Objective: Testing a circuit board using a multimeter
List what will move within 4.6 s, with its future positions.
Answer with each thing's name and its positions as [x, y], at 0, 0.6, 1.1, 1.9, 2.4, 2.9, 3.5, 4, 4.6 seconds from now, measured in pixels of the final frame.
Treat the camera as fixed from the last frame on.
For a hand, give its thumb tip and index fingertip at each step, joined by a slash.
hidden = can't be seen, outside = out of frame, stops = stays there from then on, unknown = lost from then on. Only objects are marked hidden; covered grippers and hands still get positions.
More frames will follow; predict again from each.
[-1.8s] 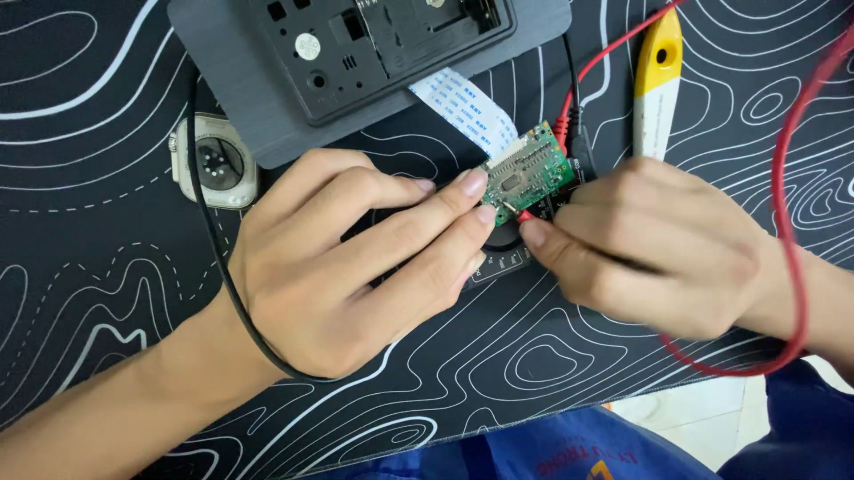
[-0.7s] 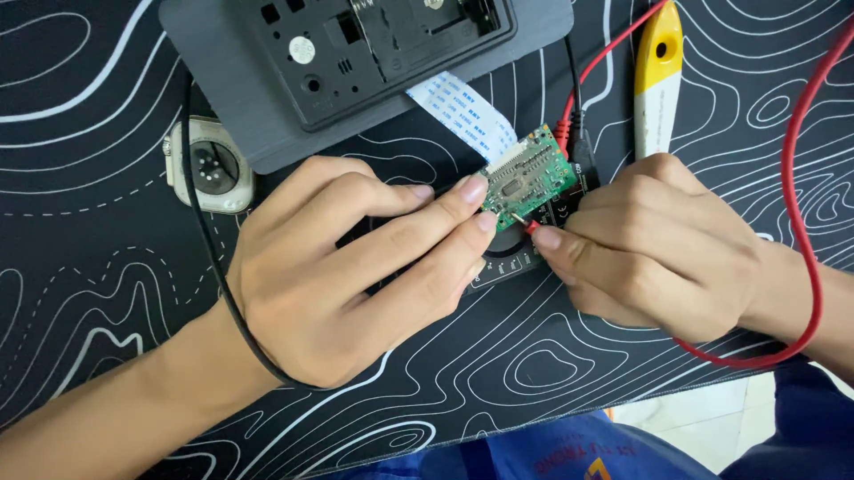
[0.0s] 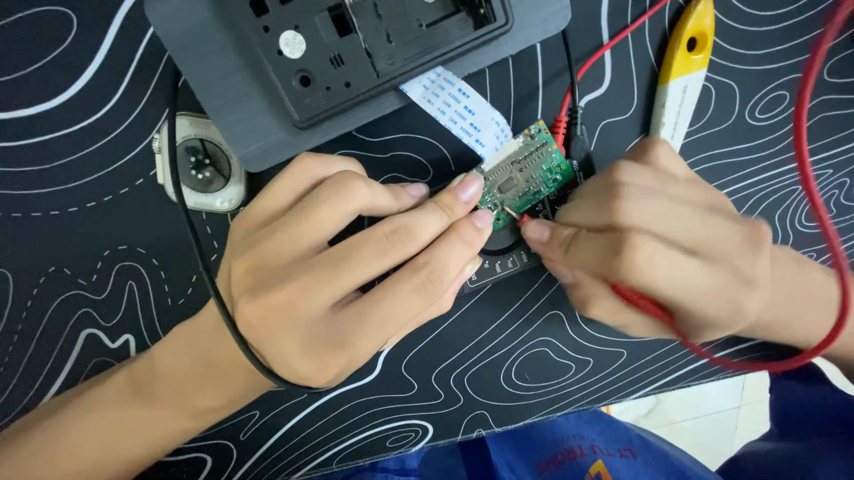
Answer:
red multimeter probe: [617, 289] [610, 286] [532, 228] [646, 241] [628, 150] [665, 198] [640, 207] [644, 224] [648, 228]
green circuit board: [524, 175] [525, 173] [525, 172] [517, 176] [494, 202] [510, 178] stops
brush with yellow and white handle: [669, 123] [659, 154] stops
right hand: [548, 241]/[546, 245] [544, 231]/[559, 245] [544, 237]/[552, 244] [551, 235]/[536, 219] [557, 202]/[543, 186] [580, 214]/[574, 168] [565, 235]/[550, 192] [580, 229]/[556, 185] [558, 213]/[551, 181]

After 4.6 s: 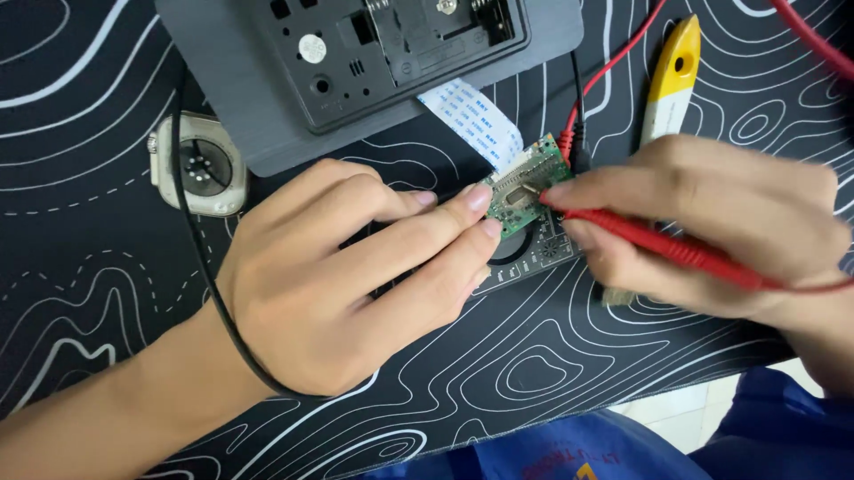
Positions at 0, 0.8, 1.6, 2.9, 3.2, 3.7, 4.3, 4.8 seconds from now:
red multimeter probe: [649, 239] [661, 205] [663, 212] [663, 214] [663, 212] [663, 216] [683, 192] [693, 153]
left hand: [488, 236]/[490, 227] [489, 228]/[487, 229] [484, 246]/[493, 234] [479, 256]/[494, 228] [475, 258]/[490, 232] [481, 258]/[492, 230] [478, 247]/[492, 230] [482, 242]/[494, 233]
right hand: [563, 223]/[556, 193] [570, 210]/[563, 181] [571, 214]/[560, 184] [573, 204]/[566, 182] [571, 204]/[564, 182] [577, 202]/[568, 182] [598, 170]/[587, 157] [593, 157]/[594, 127]

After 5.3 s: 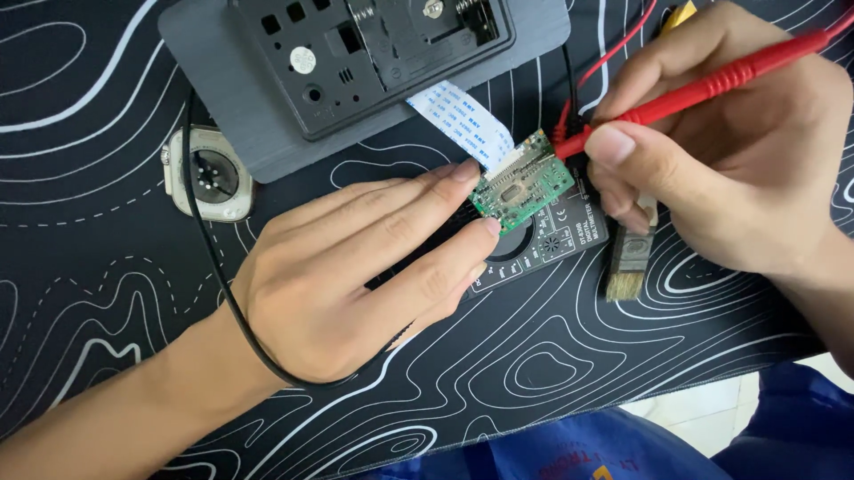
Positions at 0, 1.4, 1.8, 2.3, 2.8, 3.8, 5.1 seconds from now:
red multimeter probe: [681, 99] [654, 133] [648, 134] [632, 152] [629, 155] [630, 160] [663, 187]
brush with yellow and white handle: [643, 203] [652, 216] [667, 182] stops
left hand: [484, 235]/[490, 230] [476, 239]/[485, 230] [473, 241]/[485, 229] [478, 238]/[488, 229] [479, 239]/[485, 230] [472, 249]/[486, 232] [470, 249]/[484, 234]
right hand: [599, 126]/[618, 103] [571, 179]/[574, 137] [561, 172]/[566, 135] [548, 192]/[549, 155] [549, 196]/[547, 157] [545, 190]/[551, 150] [584, 221]/[583, 181]

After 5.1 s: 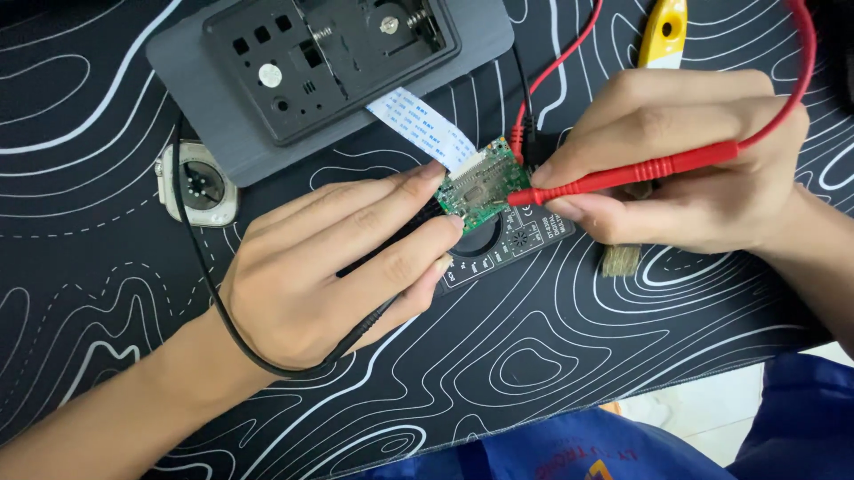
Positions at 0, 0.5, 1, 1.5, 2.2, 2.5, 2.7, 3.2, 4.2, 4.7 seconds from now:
red multimeter probe: [618, 176] [615, 176] [612, 180] [626, 172] [642, 142] [633, 156] [635, 151] [629, 151] [654, 107] [647, 113]
right hand: [548, 212]/[545, 175] [548, 213]/[542, 176] [547, 210]/[540, 178] [550, 207]/[550, 174] [555, 184]/[560, 156] [544, 190]/[550, 153] [547, 184]/[555, 158] [539, 184]/[550, 153] [570, 131]/[576, 114] [565, 139]/[575, 116]

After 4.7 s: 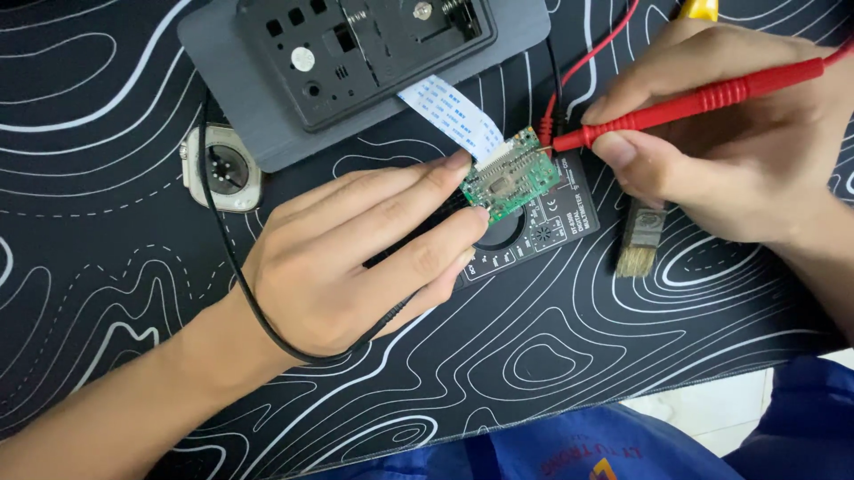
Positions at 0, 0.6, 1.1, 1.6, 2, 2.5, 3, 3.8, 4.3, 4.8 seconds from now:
red multimeter probe: [681, 107] [653, 135] [649, 126] [650, 133] [642, 144] [626, 136] [618, 139] [618, 147] [636, 117] [616, 137]
right hand: [592, 131]/[603, 109] [570, 160]/[577, 130] [560, 141]/[567, 126] [560, 159]/[571, 132] [553, 168]/[553, 142] [544, 166]/[552, 139] [542, 169]/[544, 136] [547, 175]/[549, 138] [557, 141]/[560, 120] [545, 158]/[545, 129]

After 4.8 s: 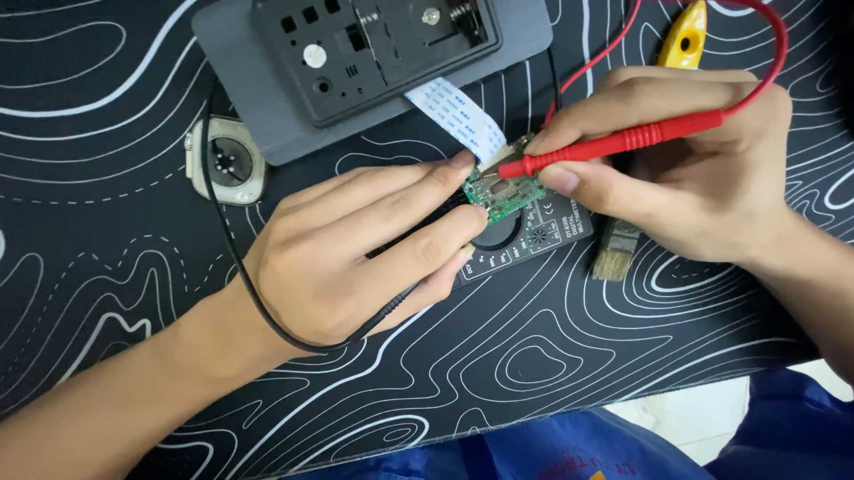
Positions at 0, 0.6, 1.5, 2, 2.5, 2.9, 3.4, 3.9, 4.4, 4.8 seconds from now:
red multimeter probe: [607, 145] [607, 147] [657, 100] [654, 100] [646, 107] [652, 96] [626, 123] [624, 127] [627, 133] [622, 134]
right hand: [540, 163]/[541, 136] [536, 168]/[539, 139] [584, 109]/[581, 105] [579, 113]/[578, 111] [578, 121]/[574, 108] [576, 116]/[576, 109] [553, 148]/[553, 124] [550, 151]/[549, 126] stops

